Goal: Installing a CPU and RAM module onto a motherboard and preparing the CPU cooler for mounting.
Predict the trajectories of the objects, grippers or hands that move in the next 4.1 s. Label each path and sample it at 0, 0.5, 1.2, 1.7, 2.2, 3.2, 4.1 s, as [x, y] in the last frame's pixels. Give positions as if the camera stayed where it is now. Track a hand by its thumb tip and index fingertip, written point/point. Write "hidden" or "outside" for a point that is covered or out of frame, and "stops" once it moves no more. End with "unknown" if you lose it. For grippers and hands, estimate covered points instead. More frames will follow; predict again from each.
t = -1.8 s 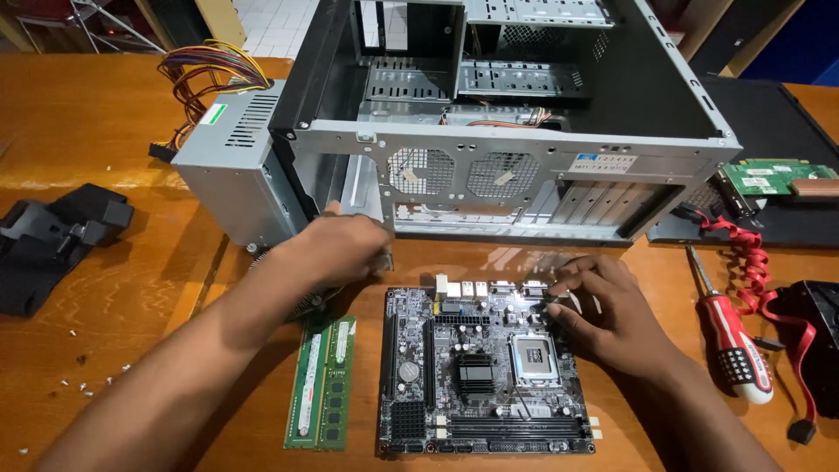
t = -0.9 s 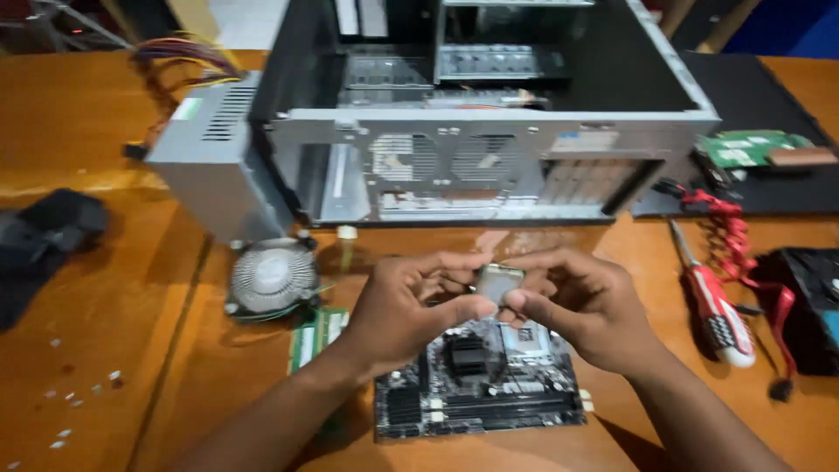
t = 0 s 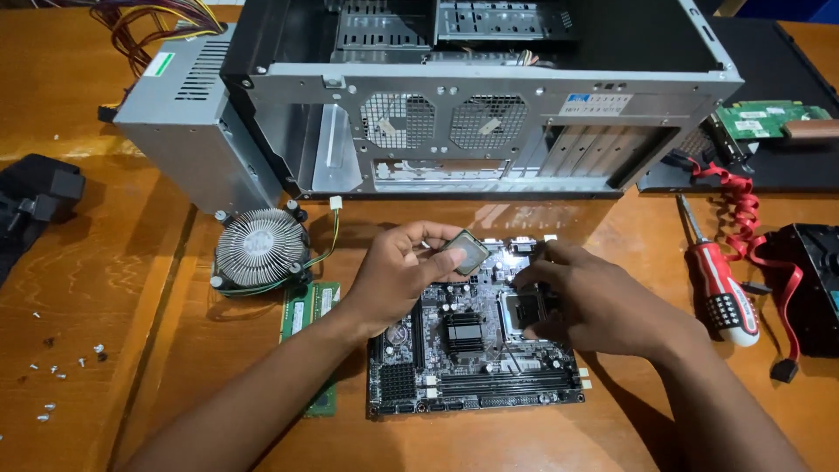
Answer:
square silver CPU chip: [467, 253] [465, 256] [465, 253] [464, 257] [488, 263] [538, 275] [533, 272]
left hand: [461, 256]/[465, 235] [461, 255]/[459, 238] [461, 255]/[459, 237] [460, 258]/[461, 241] [531, 344]/[525, 306] [519, 267]/[506, 256] [507, 280]/[519, 227]
right hand: [529, 337]/[514, 284] [529, 336]/[525, 291] [516, 295]/[517, 236] [516, 286]/[510, 243] [526, 294]/[517, 247] [541, 246]/[537, 245] [558, 299]/[550, 274]

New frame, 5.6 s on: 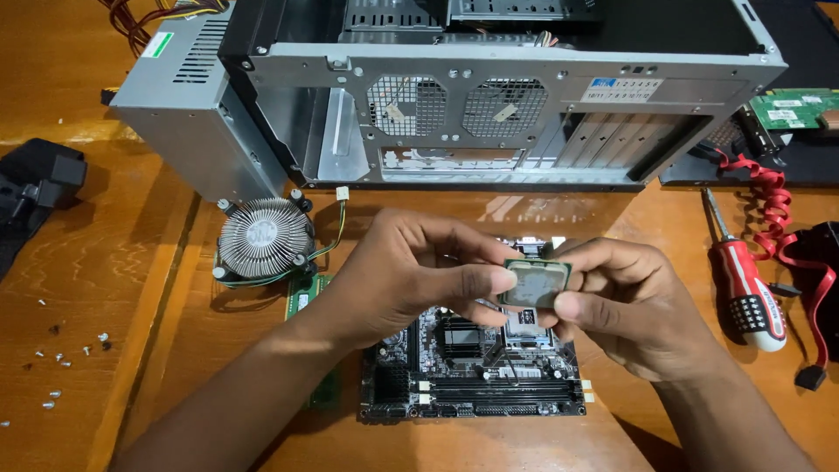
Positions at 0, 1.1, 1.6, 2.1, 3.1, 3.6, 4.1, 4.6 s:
square silver CPU chip: [535, 283] [532, 274] [630, 251] [671, 228] [523, 316] stops
left hand: [503, 285]/[512, 269] [522, 258]/[520, 268] [483, 326]/[488, 237] [464, 374]/[476, 310] [456, 376]/[466, 313] stops
right hand: [563, 307]/[551, 277] [527, 309]/[549, 251] [627, 296]/[645, 213] [662, 269]/[698, 189] [529, 346]/[521, 300] stops

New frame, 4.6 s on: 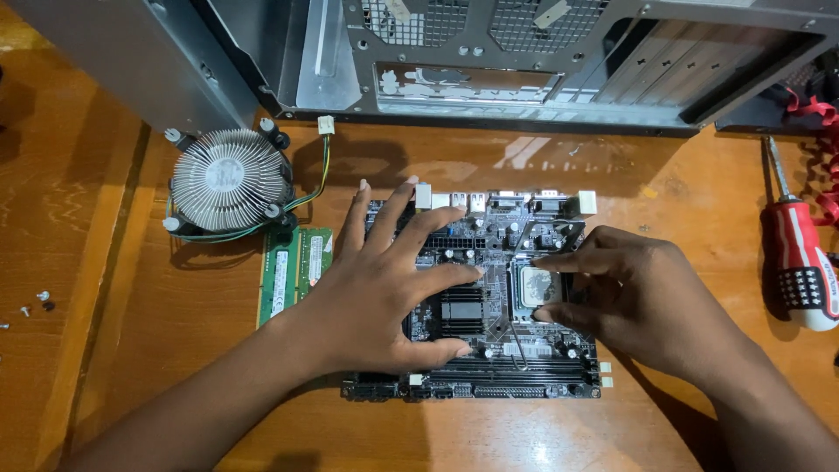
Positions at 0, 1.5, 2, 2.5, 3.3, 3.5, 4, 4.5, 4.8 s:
left hand: [462, 353]/[476, 279] [463, 353]/[480, 279] [463, 354]/[480, 278] [463, 354]/[481, 280] [464, 357]/[481, 280] [465, 354]/[482, 280] [468, 357]/[489, 277] [525, 380]/[526, 365] [534, 391]/[527, 366]
right hand: [545, 316]/[533, 263] [549, 286]/[612, 264] [550, 276]/[612, 242] [541, 280]/[607, 246] [590, 246]/[619, 222] [561, 275]/[581, 184] [557, 259]/[564, 183] [579, 331]/[563, 311] [573, 325]/[566, 318]

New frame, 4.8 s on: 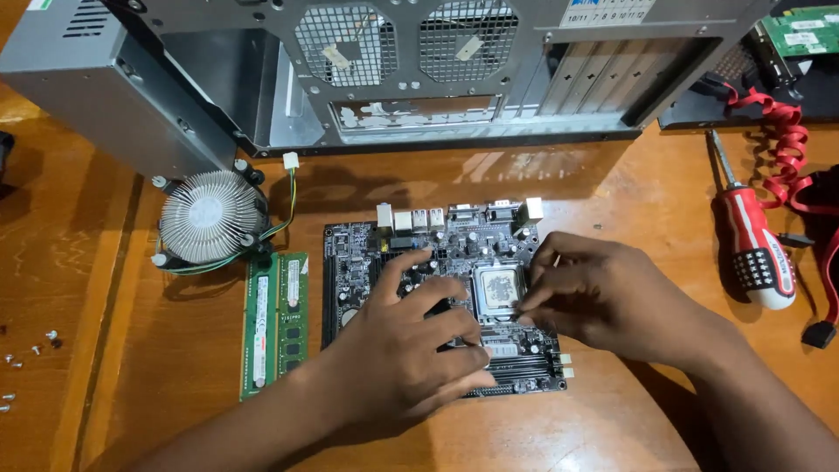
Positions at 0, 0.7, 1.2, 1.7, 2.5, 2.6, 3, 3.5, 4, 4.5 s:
left hand: [487, 385]/[481, 363] [479, 291]/[468, 264] [467, 281]/[464, 196] [459, 275]/[465, 210] [460, 277]/[456, 235] [459, 276]/[456, 235] [461, 276]/[454, 233] [423, 252]/[435, 184] [375, 255]/[391, 180] [317, 379]/[258, 303]
right hand: [529, 323]/[522, 317] [536, 246]/[545, 184] [513, 221]/[506, 189] [506, 219]/[500, 190] [505, 218]/[500, 186] [504, 221]/[499, 189] [510, 226]/[506, 200] [521, 219]/[516, 193] [536, 208]/[532, 186] [546, 207]/[550, 185]

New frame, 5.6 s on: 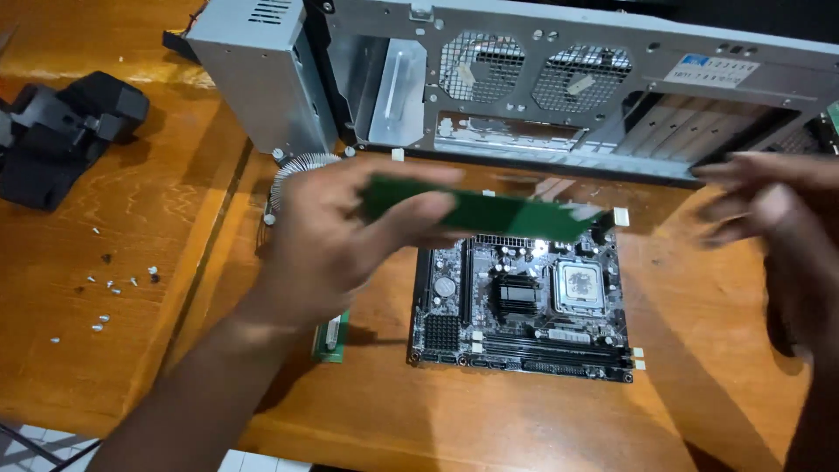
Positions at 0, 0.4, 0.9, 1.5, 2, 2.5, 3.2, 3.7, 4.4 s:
green RAM stick with short label: [482, 214] [538, 241] [548, 234] [547, 231] [549, 263] [610, 265] [730, 387] [726, 390] [721, 393]
left hand: [435, 206]/[454, 188] [468, 228]/[483, 197] [445, 218]/[458, 189] [441, 225]/[442, 184] [460, 251]/[465, 219] [472, 254]/[483, 238] [480, 328]/[485, 299] [484, 328]/[482, 306] [482, 326]/[472, 308]
right hand: [765, 199]/[734, 159] [621, 262]/[602, 223] [650, 262]/[631, 232] [657, 262]/[648, 219] [638, 290]/[627, 257] [716, 240]/[700, 225] [636, 353]/[640, 373] [639, 356]/[636, 373] [640, 359]/[636, 374]

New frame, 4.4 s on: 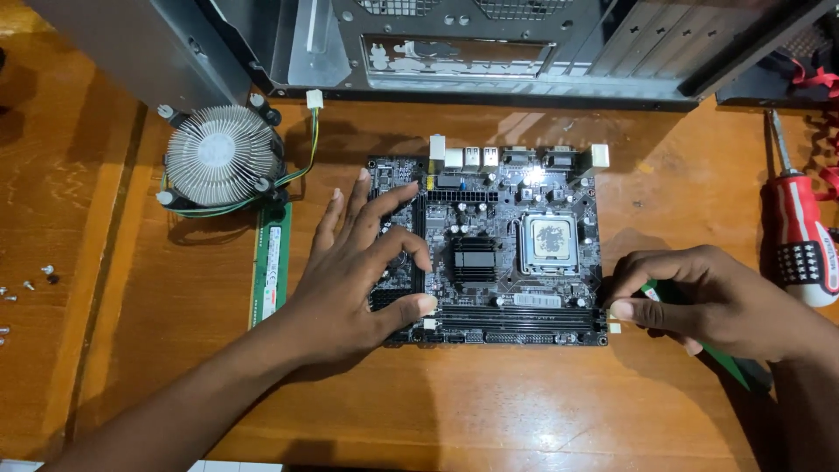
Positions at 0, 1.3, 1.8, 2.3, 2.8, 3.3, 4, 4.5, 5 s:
green RAM stick with short label: [705, 341] [722, 306] [616, 221] [604, 257] [571, 285] [740, 248] [631, 190] [600, 143] [537, 246]
left hand: [431, 301]/[424, 276] [436, 329]/[446, 256] [470, 303]/[479, 224] [499, 281]/[496, 283] [454, 303]/[511, 296] [714, 378]/[717, 290] [436, 252]/[462, 184] [420, 279]/[436, 204] [401, 245]/[423, 162]
right hand: [618, 311]/[614, 327] [750, 251]/[728, 234] [711, 181]/[727, 151] [688, 229]/[693, 218] [688, 265]/[689, 234] [629, 304]/[574, 264] [730, 199]/[716, 179] [652, 190]/[635, 166] [601, 262]/[569, 236]

